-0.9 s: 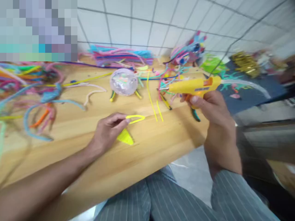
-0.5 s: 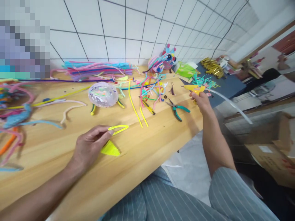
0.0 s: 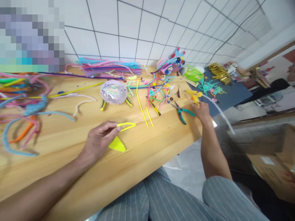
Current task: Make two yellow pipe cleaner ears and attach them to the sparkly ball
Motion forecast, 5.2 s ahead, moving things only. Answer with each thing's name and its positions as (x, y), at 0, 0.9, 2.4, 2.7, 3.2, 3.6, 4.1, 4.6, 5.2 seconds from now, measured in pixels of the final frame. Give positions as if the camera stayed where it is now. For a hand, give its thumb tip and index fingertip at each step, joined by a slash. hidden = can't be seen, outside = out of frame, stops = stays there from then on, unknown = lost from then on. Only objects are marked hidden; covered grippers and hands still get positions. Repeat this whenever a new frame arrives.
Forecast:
long yellow pipe cleaner: (140, 104) (150, 91) (142, 79) (141, 79) (151, 82) (152, 83) (151, 80) (151, 80) (151, 82)
right hand: (191, 103)/(194, 103) (154, 106)/(157, 110) (116, 120)/(121, 121) (116, 123)/(122, 121) (121, 123)/(122, 122) (121, 123)/(122, 121) (117, 125)/(123, 121) stops

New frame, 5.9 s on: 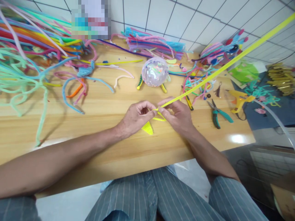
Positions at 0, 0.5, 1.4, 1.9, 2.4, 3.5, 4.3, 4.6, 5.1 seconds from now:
V-shaped yellow pipe cleaner: (159, 116) (159, 116) (154, 112) (154, 110) (153, 110) (161, 105) (163, 109) stops
long yellow pipe cleaner: (222, 68) (220, 77) (192, 163) (188, 166) (188, 168) (174, 146) (173, 141) stops
left hand: (157, 113)/(155, 113) (157, 113)/(155, 113) (154, 111)/(154, 111) (155, 109)/(153, 109) (156, 108)/(153, 108) (159, 104)/(154, 104) (160, 109)/(157, 109) (158, 108)/(156, 108) (161, 108)/(156, 108)
right hand: (156, 108)/(156, 108) (156, 109)/(155, 108) (157, 115)/(150, 117) (158, 114)/(151, 115) (158, 114)/(149, 115) (155, 108)/(158, 104) (156, 110)/(159, 110) (155, 112)/(157, 111) (153, 111)/(156, 112)

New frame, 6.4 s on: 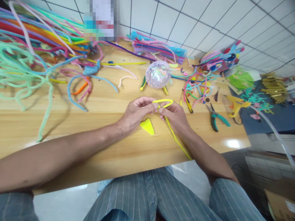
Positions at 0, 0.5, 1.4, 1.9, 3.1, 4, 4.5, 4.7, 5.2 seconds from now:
V-shaped yellow pipe cleaner: (164, 103) (163, 104) (163, 103) (162, 103) (163, 102) (162, 104) (161, 103) (161, 103) (161, 111)
long yellow pipe cleaner: (175, 136) (176, 137) (174, 135) (175, 135) (175, 136) (175, 136) (179, 139) (185, 149) (200, 160)
right hand: (155, 109)/(160, 109) (155, 110)/(159, 109) (155, 109)/(160, 109) (159, 110)/(161, 112) (156, 110)/(162, 112) (158, 111)/(161, 114) (161, 106)/(162, 110) (165, 106)/(167, 97) (161, 110)/(161, 110)

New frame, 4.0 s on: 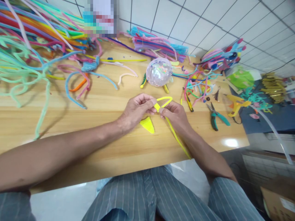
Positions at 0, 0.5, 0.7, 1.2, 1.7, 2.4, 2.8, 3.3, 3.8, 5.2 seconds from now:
V-shaped yellow pipe cleaner: (163, 102) (162, 102) (161, 101) (162, 109) (164, 114) (164, 115) (163, 115) (163, 115) (163, 117) (161, 106)
long yellow pipe cleaner: (176, 135) (180, 138) (186, 148) (201, 159) (199, 65) (182, 75) (185, 69) (183, 68) (188, 69) (203, 162)
left hand: (159, 100)/(155, 102) (164, 102)/(156, 105) (162, 102)/(155, 101) (162, 103)/(157, 105) (162, 113)/(162, 113) (167, 110)/(161, 115) (163, 113)/(162, 115) (163, 113)/(160, 115) (160, 113)/(158, 117) (164, 106)/(160, 108)
right hand: (159, 110)/(161, 112) (161, 104)/(163, 108) (166, 105)/(168, 95) (162, 108)/(161, 109) (160, 108)/(165, 108) (161, 107)/(164, 109) (160, 108)/(163, 109) (159, 110)/(163, 109) (162, 106)/(166, 108) (162, 113)/(158, 113)

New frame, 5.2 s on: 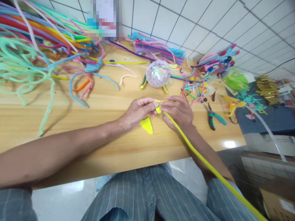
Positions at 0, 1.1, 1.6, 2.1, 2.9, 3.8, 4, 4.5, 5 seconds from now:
long yellow pipe cleaner: (201, 157) (175, 139) (171, 135) (173, 135) (177, 133) (182, 133) (193, 143) (188, 112) (177, 76)
left hand: (163, 105)/(159, 107) (162, 100)/(156, 104) (162, 100)/(157, 104) (163, 103)/(156, 105) (162, 100)/(156, 104) (163, 102)/(157, 106) (163, 102)/(156, 106) (164, 102)/(157, 106) (167, 110)/(160, 112)
right hand: (161, 112)/(158, 112) (158, 107)/(161, 110) (156, 108)/(160, 110) (156, 108)/(162, 111) (157, 108)/(157, 109) (159, 107)/(164, 113) (169, 101)/(170, 98) (163, 107)/(164, 108) (158, 108)/(164, 108)

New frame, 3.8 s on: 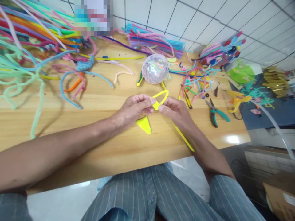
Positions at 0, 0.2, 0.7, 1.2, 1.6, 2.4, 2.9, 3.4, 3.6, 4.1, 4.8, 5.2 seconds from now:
V-shaped yellow pipe cleaner: (160, 99) (160, 99) (157, 106) (158, 109) (157, 109) (158, 115) (156, 111) (154, 105) (155, 105) (160, 106) (157, 101) (159, 102)
long yellow pipe cleaner: (181, 133) (193, 144) (187, 110) (174, 71) (177, 57) (188, 69) (220, 107) (186, 145) (188, 144) (196, 139) (166, 133) (165, 129)
left hand: (160, 100)/(154, 104) (160, 100)/(153, 105) (161, 101)/(154, 104) (164, 109)/(157, 110) (161, 109)/(157, 110) (157, 111)/(155, 114) (156, 108)/(152, 110) (162, 103)/(155, 104) (162, 104)/(156, 104) (161, 102)/(155, 104) (154, 96)/(153, 100) (158, 98)/(154, 103)
right hand: (157, 106)/(162, 111) (167, 99)/(168, 95) (160, 106)/(161, 106) (156, 107)/(162, 107) (156, 106)/(159, 107) (158, 103)/(162, 106) (159, 107)/(155, 108) (159, 110)/(152, 109) (157, 110)/(152, 109) (160, 110)/(154, 110) (158, 103)/(162, 106) (152, 109)/(155, 109)

